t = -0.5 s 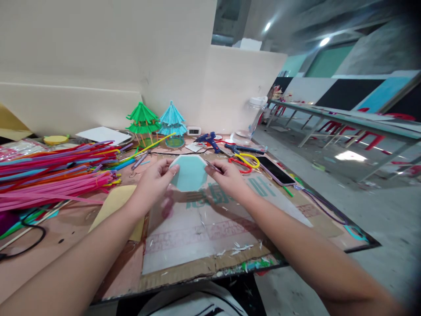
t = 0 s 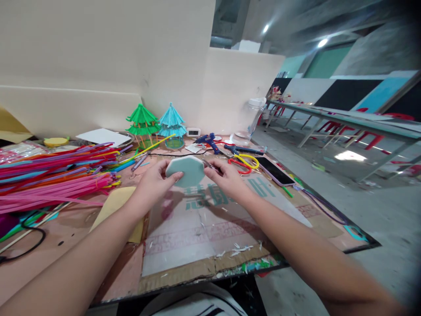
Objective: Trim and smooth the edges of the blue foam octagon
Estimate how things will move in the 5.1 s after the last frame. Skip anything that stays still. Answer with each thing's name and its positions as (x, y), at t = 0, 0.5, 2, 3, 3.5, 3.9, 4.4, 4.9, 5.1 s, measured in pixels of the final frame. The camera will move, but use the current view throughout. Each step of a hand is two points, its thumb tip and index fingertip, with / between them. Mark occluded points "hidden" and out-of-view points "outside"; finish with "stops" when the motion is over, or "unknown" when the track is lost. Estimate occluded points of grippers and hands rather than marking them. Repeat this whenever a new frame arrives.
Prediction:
light blue foam octagon: (185, 171) (190, 178) (190, 178) (190, 177) (188, 178) (188, 179) stops
small metal thread snips: (210, 166) (209, 169) (200, 173) (200, 172) (203, 169) (201, 170) (201, 169) (199, 172) (198, 172)
left hand: (184, 173)/(179, 169) (188, 177)/(185, 172) (183, 179)/(187, 178) (183, 179)/(188, 177) (184, 177)/(186, 171) (184, 178)/(188, 173) (184, 177)/(186, 174) (186, 179)/(189, 175) (186, 180)/(190, 176)

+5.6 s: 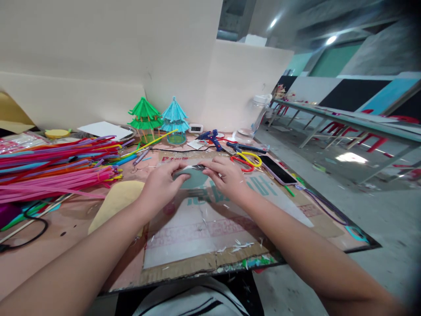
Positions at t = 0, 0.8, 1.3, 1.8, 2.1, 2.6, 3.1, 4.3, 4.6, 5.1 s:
light blue foam octagon: (191, 177) (192, 178) (192, 176) (190, 177) (189, 177) (194, 170) (193, 170) (200, 170) stops
small metal thread snips: (201, 167) (200, 168) (209, 163) (210, 171) (212, 171) (216, 167) (216, 167) (221, 163) stops
left hand: (188, 174)/(191, 170) (188, 175)/(192, 171) (189, 173)/(191, 167) (186, 164)/(187, 167) (170, 165)/(177, 170) (164, 164)/(169, 168) (173, 159)/(177, 159) (178, 163)/(183, 165) (179, 163)/(178, 169) (184, 165)/(185, 159)
right hand: (202, 171)/(197, 164) (200, 171)/(196, 165) (203, 167)/(202, 160) (202, 173)/(202, 175) (202, 173)/(202, 175) (207, 167)/(207, 169) (206, 168)/(206, 171) (211, 162)/(212, 168) stops

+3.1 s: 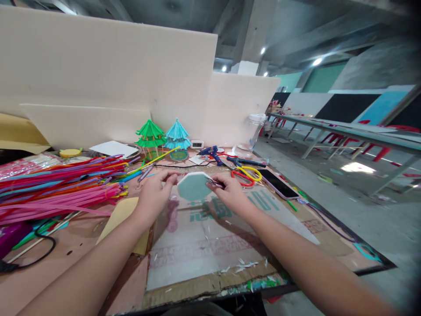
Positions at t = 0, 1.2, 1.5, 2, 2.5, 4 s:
light blue foam octagon: (195, 186) (201, 186) (199, 188) (200, 187) (175, 170) (184, 185)
small metal thread snips: (216, 183) (221, 179) (219, 182) (220, 181) (220, 187) (231, 166)
left hand: (177, 176)/(180, 176) (181, 180)/(185, 181) (182, 180)/(181, 186) (186, 182)/(188, 176) (166, 168)/(164, 169) (180, 180)/(175, 184)
right hand: (207, 184)/(207, 187) (212, 178)/(213, 184) (210, 180)/(210, 184) (210, 180)/(210, 184) (217, 183)/(212, 197) (222, 170)/(213, 182)

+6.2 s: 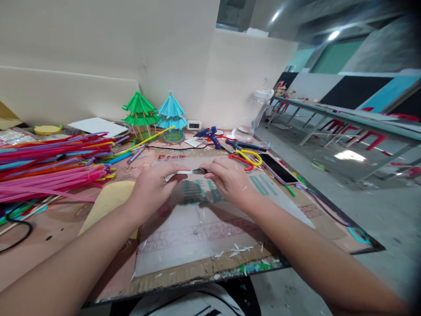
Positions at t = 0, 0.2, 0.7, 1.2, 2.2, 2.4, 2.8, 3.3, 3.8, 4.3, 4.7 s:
light blue foam octagon: (189, 174) (190, 174) (189, 174) (189, 174) (188, 174) (188, 176) (187, 177) (189, 173) (190, 173) (188, 168) (184, 160)
small metal thread snips: (203, 171) (204, 170) (201, 172) (201, 172) (211, 170) (211, 173) (210, 176) (214, 170) (217, 162) (219, 161) (215, 159)
left hand: (180, 176)/(189, 171) (180, 176)/(189, 171) (180, 176)/(188, 172) (181, 176)/(190, 173) (188, 172)/(186, 165) (186, 167)/(186, 161) (180, 162)/(179, 165) (173, 153)/(174, 151) (184, 165)/(183, 169) (183, 164)/(179, 163) (182, 163)/(173, 158)
right hand: (204, 174)/(200, 169) (205, 173)/(200, 168) (203, 175)/(198, 169) (203, 174)/(198, 170) (202, 173)/(201, 170) (203, 176)/(203, 179) (208, 178)/(201, 180) (204, 171)/(207, 176) (207, 163)/(212, 174) (207, 165)/(207, 168) (212, 157)/(205, 162)

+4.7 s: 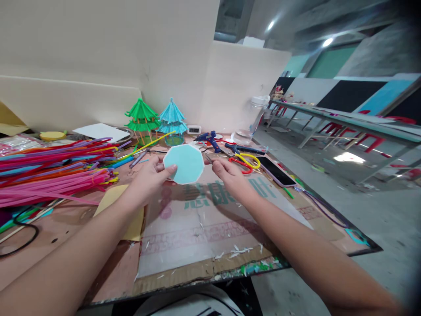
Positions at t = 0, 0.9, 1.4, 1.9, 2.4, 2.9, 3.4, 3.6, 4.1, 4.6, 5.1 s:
light blue foam octagon: (184, 164) (192, 184) (192, 178) stops
small metal thread snips: (214, 162) (213, 170) (206, 169) (206, 172) (213, 171) (203, 173) (202, 174) (202, 174) (204, 172) (199, 176) (199, 176)
left hand: (183, 167)/(174, 162) (191, 178)/(188, 176) (186, 178)/(183, 178) (184, 179)/(183, 180) (190, 178)/(188, 170) (183, 178)/(191, 175) (185, 179)/(191, 176) (185, 179)/(191, 176) (184, 178)/(190, 175) (186, 180)/(191, 177) (186, 181)/(192, 178)
right hand: (211, 161)/(205, 166) (204, 171)/(202, 174) (207, 171)/(199, 168) (206, 172)/(199, 169) (204, 173)/(204, 175) (204, 177)/(197, 168) (202, 179)/(196, 170) (202, 179)/(196, 171) (203, 176)/(198, 169) (201, 179)/(195, 173) (200, 179)/(195, 174)

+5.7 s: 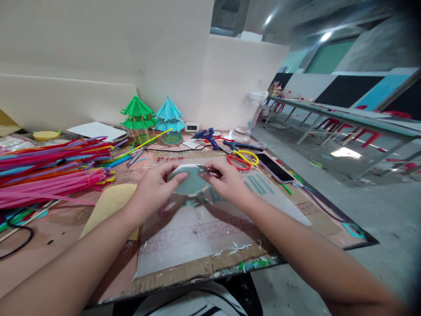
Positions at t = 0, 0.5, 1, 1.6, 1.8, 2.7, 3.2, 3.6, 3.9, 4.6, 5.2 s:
small metal thread snips: (210, 171) (202, 169) (200, 171) (200, 170) (201, 171) (210, 169) (200, 170) (199, 172) (198, 172) (200, 169) (201, 170)
right hand: (200, 174)/(200, 174) (200, 174)/(194, 167) (200, 175)/(195, 168) (199, 175)/(194, 169) (199, 175)/(195, 169) (201, 172)/(202, 176) (199, 175)/(194, 167) stops

